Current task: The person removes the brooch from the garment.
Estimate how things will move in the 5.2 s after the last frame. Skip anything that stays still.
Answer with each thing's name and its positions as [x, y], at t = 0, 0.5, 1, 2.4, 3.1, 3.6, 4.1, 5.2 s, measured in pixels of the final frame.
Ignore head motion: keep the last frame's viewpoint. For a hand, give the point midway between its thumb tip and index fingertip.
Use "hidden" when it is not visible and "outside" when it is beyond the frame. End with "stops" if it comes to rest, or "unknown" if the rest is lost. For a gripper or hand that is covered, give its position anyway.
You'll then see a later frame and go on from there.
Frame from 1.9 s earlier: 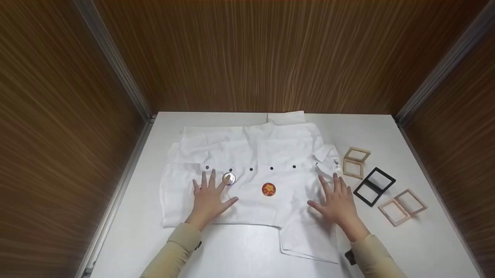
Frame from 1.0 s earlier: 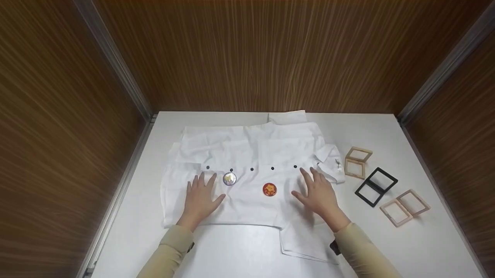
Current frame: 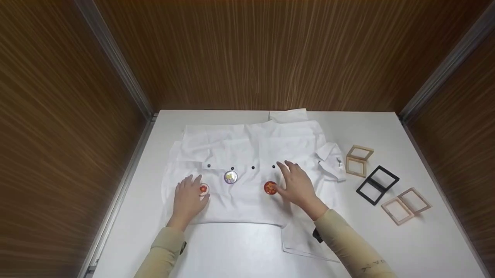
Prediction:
right hand: [280, 172] [267, 169] [257, 168] [230, 177] [221, 184] [216, 186] [215, 185] [211, 185]

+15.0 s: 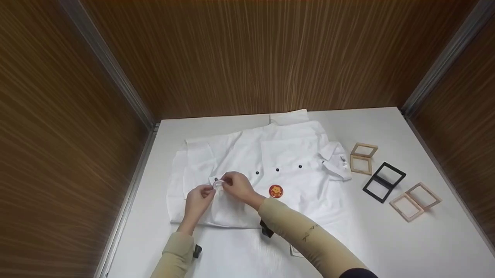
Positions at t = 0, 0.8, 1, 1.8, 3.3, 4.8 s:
round white brooch with red flower: [219, 185] [220, 184] [220, 183] [223, 182] [228, 177] [230, 180]
left hand: [218, 188] [221, 184] [223, 181] [224, 182] [226, 175] [231, 176]
right hand: [227, 181] [228, 180] [227, 179] [230, 177] [235, 169] [236, 173]

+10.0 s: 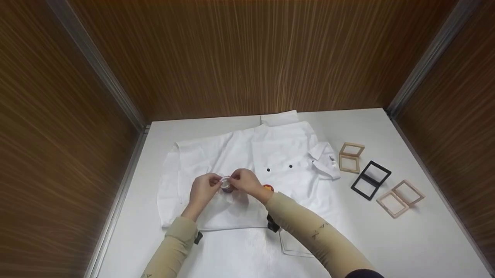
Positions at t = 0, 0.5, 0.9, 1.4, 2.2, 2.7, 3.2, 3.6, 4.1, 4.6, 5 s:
round white brooch with red flower: [226, 182] [225, 181] [225, 181] [223, 181] [223, 180] [225, 182] [225, 183] [226, 184] [230, 183] [233, 182] [239, 182]
right hand: [234, 178] [233, 176] [233, 176] [233, 175] [233, 176] [234, 177] [234, 179] [234, 179] [237, 178] [242, 178] [247, 177]

